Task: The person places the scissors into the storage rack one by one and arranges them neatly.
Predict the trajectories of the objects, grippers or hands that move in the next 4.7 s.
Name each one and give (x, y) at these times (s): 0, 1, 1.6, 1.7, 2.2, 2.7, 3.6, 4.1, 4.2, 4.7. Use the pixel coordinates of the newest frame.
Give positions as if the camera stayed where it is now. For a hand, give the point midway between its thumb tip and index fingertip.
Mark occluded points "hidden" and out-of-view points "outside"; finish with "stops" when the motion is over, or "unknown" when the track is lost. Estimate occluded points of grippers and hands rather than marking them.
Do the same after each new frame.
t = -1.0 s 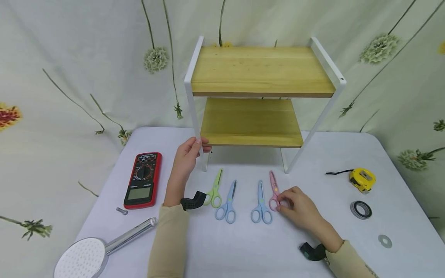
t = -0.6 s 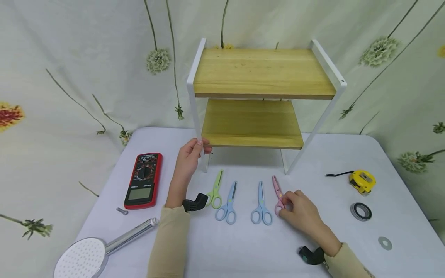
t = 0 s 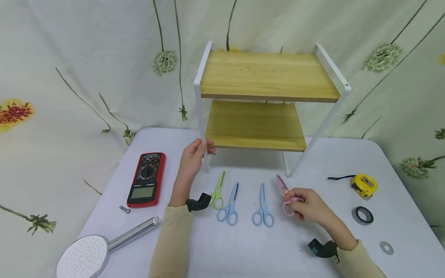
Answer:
pink scissors: (286, 195) (220, 67) (214, 70) stops
right hand: (278, 203) (199, 79) (197, 82) (196, 83) (202, 78) (254, 161) (260, 217) (264, 211) (263, 210) (268, 215)

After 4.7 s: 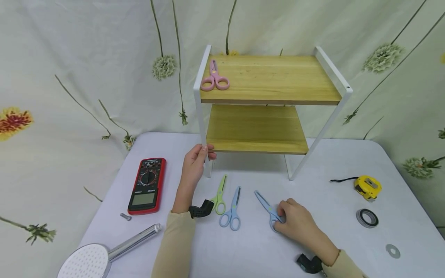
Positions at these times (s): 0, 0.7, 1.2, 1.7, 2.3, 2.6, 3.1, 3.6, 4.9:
light blue scissors: (270, 210) (274, 210) (270, 198) (271, 92) (242, 74) stops
right hand: (270, 219) (268, 220) (262, 206) (258, 105) (230, 77) (230, 80) (229, 82) (249, 79) (222, 218)

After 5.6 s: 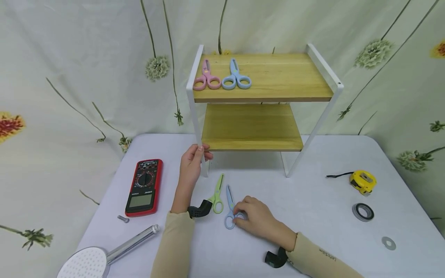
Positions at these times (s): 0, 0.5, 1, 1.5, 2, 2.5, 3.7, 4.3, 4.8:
light blue scissors: (232, 208) (232, 208) (243, 204) (247, 203) (244, 208) (263, 171) (264, 74) stops
right hand: (226, 218) (227, 217) (239, 208) (242, 206) (239, 215) (258, 180) (249, 78) (249, 78) (262, 109)

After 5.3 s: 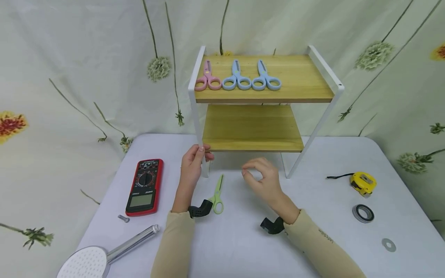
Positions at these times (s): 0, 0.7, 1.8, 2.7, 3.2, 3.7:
light green scissors: (217, 195) (217, 195) (230, 198) (238, 196) (262, 143) (290, 66)
right hand: (236, 169) (216, 191) (225, 206) (229, 201) (254, 150) (276, 68)

